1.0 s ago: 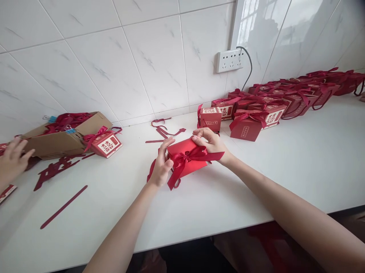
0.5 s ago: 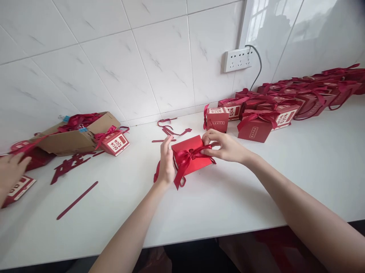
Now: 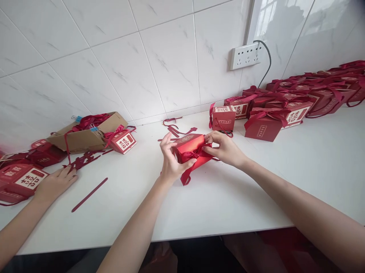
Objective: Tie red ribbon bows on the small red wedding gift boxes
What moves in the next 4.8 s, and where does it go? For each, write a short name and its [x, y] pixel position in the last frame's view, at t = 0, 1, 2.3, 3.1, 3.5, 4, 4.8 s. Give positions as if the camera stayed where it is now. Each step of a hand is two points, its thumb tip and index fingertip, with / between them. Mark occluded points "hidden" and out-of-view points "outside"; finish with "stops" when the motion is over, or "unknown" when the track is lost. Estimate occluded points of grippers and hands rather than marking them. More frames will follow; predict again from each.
small red gift box with ribbon bow: [192, 152] [193, 147] [196, 145] [195, 146] stops
left hand: [196, 160]/[178, 145] [187, 146]/[181, 153] [185, 144]/[180, 154] [182, 144]/[179, 155] [183, 145]/[180, 155] [190, 149]/[179, 136] [190, 149]/[178, 140]
right hand: [205, 148]/[211, 149] [203, 137]/[212, 145] [204, 136]/[215, 144] [205, 136]/[214, 143] [205, 136]/[215, 143] [204, 143]/[208, 147] [199, 164]/[207, 176]

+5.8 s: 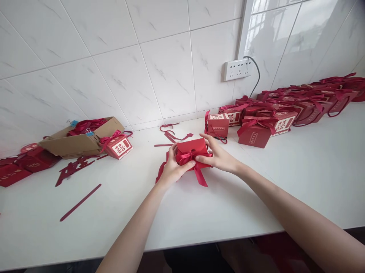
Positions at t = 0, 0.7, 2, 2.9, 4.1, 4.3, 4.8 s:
left hand: [194, 160]/[180, 143] [186, 161]/[181, 150] [194, 159]/[179, 141] [195, 161]/[179, 145] [188, 158]/[175, 147] [181, 152]/[179, 159] [177, 149]/[177, 156]
right hand: [195, 157]/[198, 135] [195, 156]/[196, 138] [193, 156]/[196, 135] [194, 165]/[197, 133] [200, 143]/[206, 153] [203, 140]/[206, 150] [203, 140]/[206, 150]

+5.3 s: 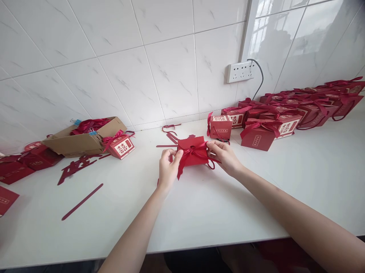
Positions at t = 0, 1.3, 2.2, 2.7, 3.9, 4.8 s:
left hand: [180, 149]/[176, 159] [190, 153]/[184, 161] [187, 152]/[184, 155] [186, 151]/[183, 154] [187, 152]/[184, 155] [188, 155]/[186, 159]
right hand: [205, 142]/[210, 151] [195, 160]/[203, 158] [196, 163]/[203, 154] [201, 161]/[202, 151] [195, 155]/[203, 149] [199, 159]/[204, 149]

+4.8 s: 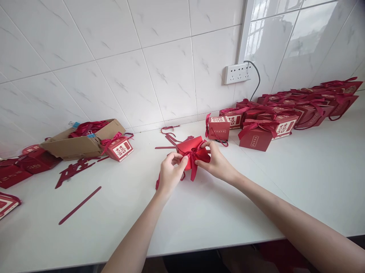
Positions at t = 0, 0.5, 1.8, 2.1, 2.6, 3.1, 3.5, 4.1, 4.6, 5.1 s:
left hand: [186, 156]/[184, 160] [195, 165]/[197, 157] [185, 162]/[195, 154] [185, 163]/[182, 150] [188, 162]/[191, 160] [188, 162]/[194, 162] [189, 163]/[195, 161] [190, 169]/[200, 168] [187, 169]/[195, 167] [185, 166]/[190, 164]
right hand: [197, 161]/[202, 151] [196, 161]/[199, 149] [200, 148]/[204, 155] [201, 149]/[205, 156] [201, 149]/[205, 156] [204, 149]/[206, 154] [206, 149]/[209, 154] [210, 144]/[214, 150] [209, 147]/[214, 153] [207, 150]/[211, 155]

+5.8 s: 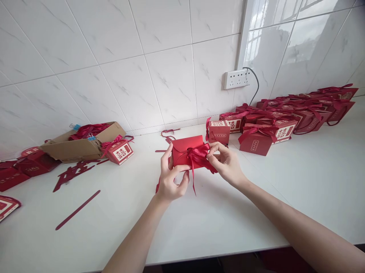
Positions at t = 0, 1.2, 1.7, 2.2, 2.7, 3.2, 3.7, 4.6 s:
small red gift box with ribbon bow: [189, 153] [189, 153] [190, 153] [190, 153] [190, 153] [191, 154] [187, 160] [189, 162]
left hand: [184, 170]/[189, 169] [184, 170]/[189, 169] [186, 176]/[189, 169] [187, 176]/[190, 169] [187, 175]/[191, 169] [186, 175]/[189, 170] [189, 161]/[179, 155] unknown
right hand: [206, 154]/[211, 159] [206, 154]/[211, 159] [207, 152]/[212, 157] [208, 152]/[213, 156] [208, 152]/[213, 156] [207, 151]/[212, 156] [199, 162]/[190, 157] [201, 150]/[205, 161]

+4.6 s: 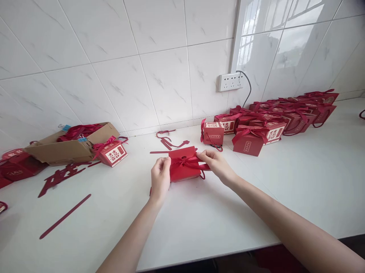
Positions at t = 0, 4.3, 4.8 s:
small red gift box with ribbon bow: [184, 164] outside hidden
right hand: [195, 151]/[199, 162] outside [199, 170]/[195, 171]

